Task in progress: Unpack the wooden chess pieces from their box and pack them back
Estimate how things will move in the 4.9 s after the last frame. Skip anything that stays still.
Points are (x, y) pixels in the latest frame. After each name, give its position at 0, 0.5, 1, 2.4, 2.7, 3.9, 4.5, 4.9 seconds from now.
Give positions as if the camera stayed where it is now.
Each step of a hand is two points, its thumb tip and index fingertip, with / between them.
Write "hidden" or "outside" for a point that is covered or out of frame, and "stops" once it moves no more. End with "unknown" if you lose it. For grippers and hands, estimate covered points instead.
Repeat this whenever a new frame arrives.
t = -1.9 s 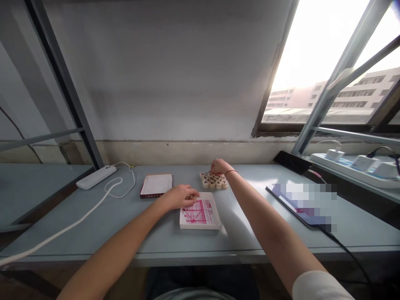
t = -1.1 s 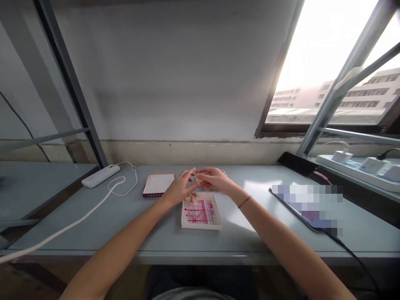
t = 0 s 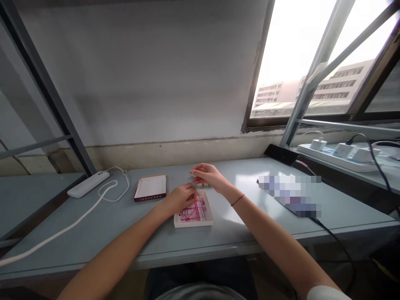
round wooden chess piece: (193, 174) (195, 195) (194, 196) (201, 198) (197, 197) hidden hidden hidden
round wooden chess piece: hidden hidden hidden hidden hidden (210, 172) (188, 182) (200, 197)
left hand: (197, 198)/(196, 200) (193, 201)/(192, 196) (190, 201)/(189, 197) (192, 201)/(191, 196) (192, 201)/(190, 196) (195, 199)/(199, 190) (193, 186)/(192, 180) (202, 203)/(201, 201)
right hand: (192, 171)/(193, 172) (199, 195)/(196, 192) (196, 198)/(196, 198) (204, 204)/(201, 199) (199, 199)/(199, 195) (211, 169)/(213, 168) (192, 179)/(189, 179) (197, 172)/(197, 172)

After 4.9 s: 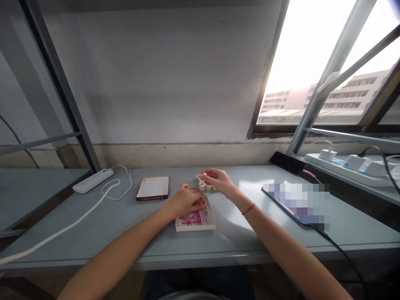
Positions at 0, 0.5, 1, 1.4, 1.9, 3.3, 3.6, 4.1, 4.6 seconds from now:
round wooden chess piece: (201, 176) (203, 197) stops
round wooden chess piece: hidden hidden hidden hidden (199, 177) (197, 187) (193, 191) (181, 207) (181, 206)
left hand: (205, 207)/(203, 204) (193, 202)/(193, 192) (189, 204)/(192, 198) (190, 203)/(193, 198) (193, 204)/(193, 197) (187, 217)/(190, 218) (184, 209)/(186, 211) (180, 191)/(186, 193) (178, 193)/(185, 197)
right hand: (202, 176)/(201, 175) (202, 204)/(201, 200) (201, 201)/(197, 192) (196, 177)/(196, 172) (200, 176)/(198, 174) (197, 191)/(195, 186) (197, 196)/(191, 190) (184, 210)/(182, 208) (182, 208)/(183, 202)

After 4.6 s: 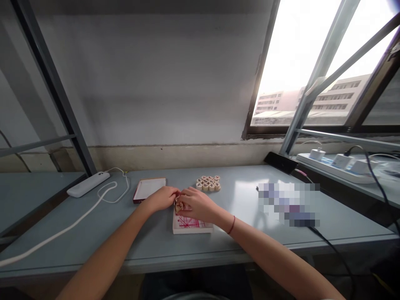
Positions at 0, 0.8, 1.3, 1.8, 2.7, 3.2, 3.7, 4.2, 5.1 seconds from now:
round wooden chess piece: hidden (203, 177) (202, 178) (200, 170) (199, 175) (192, 194) (188, 206) hidden hidden
left hand: (176, 195)/(182, 199) (180, 198)/(184, 198) (181, 198)/(184, 199) (182, 191)/(184, 191) (187, 192)/(186, 190) (188, 215)/(187, 206) (186, 218)/(190, 201) (191, 213)/(196, 196) (192, 213)/(195, 196)
right hand: (180, 209)/(180, 203) (203, 180)/(203, 178) (201, 179)/(201, 178) (197, 172)/(198, 168) (197, 176)/(196, 174) (193, 198)/(192, 192) (192, 213)/(190, 204) (217, 170)/(210, 170) (208, 180)/(207, 179)

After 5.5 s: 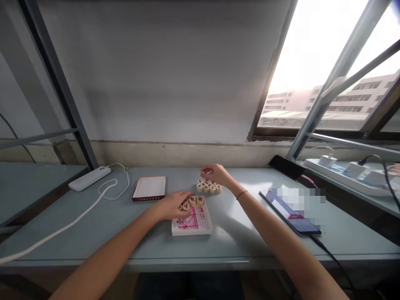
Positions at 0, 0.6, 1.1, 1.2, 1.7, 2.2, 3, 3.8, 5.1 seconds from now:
round wooden chess piece: (203, 173) (190, 189) (199, 186) (197, 185) (197, 198) (194, 201) hidden hidden hidden
round wooden chess piece: hidden hidden hidden hidden hidden hidden (222, 182) (226, 185) (201, 204)
left hand: (191, 214)/(196, 194) (189, 195)/(193, 188) (196, 207)/(197, 206) (197, 210)/(197, 212) (185, 195)/(186, 196) (190, 199)/(194, 198) (192, 202)/(195, 199) (193, 204)/(195, 199) (190, 195)/(191, 192)
right hand: (201, 176)/(202, 173) (189, 192)/(189, 189) (198, 185)/(200, 184) (197, 187)/(198, 185) (200, 203)/(195, 198) (201, 194)/(197, 194) (225, 184)/(218, 180) (229, 186)/(225, 184) (201, 207)/(202, 205)

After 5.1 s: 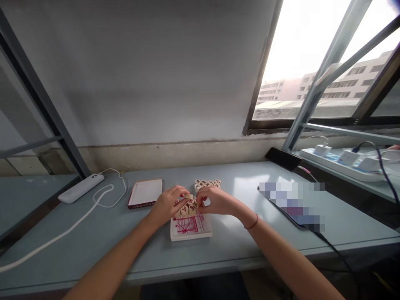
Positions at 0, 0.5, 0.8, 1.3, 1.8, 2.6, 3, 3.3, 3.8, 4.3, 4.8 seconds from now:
left hand: (188, 199)/(189, 196) (191, 205)/(193, 203) (200, 211)/(203, 210) (203, 212)/(204, 212) (200, 211)/(201, 213) (188, 205)/(191, 199) (186, 205)/(190, 200) (185, 203)/(187, 198) (184, 200)/(185, 198) (188, 203)/(189, 201) (187, 197)/(188, 190)
right hand: (200, 211)/(201, 208) (199, 191)/(205, 196) (200, 189)/(206, 195) (200, 189)/(205, 195) (200, 190)/(205, 196) (197, 189)/(194, 177) (194, 187)/(193, 186) (194, 185)/(194, 187) (199, 186)/(193, 185) (203, 191)/(194, 188) (199, 189)/(194, 183)

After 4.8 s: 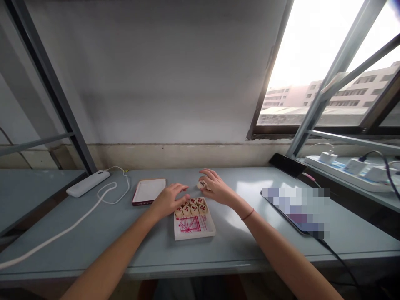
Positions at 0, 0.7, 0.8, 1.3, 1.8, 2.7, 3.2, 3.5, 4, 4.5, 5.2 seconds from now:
round wooden chess piece: (201, 184) (181, 208) (180, 208) (178, 211) (178, 216) stops
round wooden chess piece: hidden hidden hidden hidden hidden hidden (202, 192) (202, 193) (190, 217) (187, 220) (187, 220)
left hand: (190, 196)/(191, 190) (182, 208)/(183, 207) (182, 208)/(182, 207) (180, 213)/(180, 212) (179, 215)/(184, 215) (188, 224)/(187, 223) (192, 233)/(190, 226) (191, 233)/(185, 227) (180, 228)/(186, 214) (185, 228)/(187, 215) (188, 229)/(196, 209)
right hand: (202, 190)/(197, 184) (184, 214)/(185, 210) (183, 215)/(185, 210) (186, 226)/(186, 219) (191, 203)/(194, 209) (205, 192)/(197, 191) (206, 191)/(198, 192) (206, 193)/(199, 193) (194, 222)/(190, 220) (200, 198)/(196, 199) (208, 193)/(206, 193)

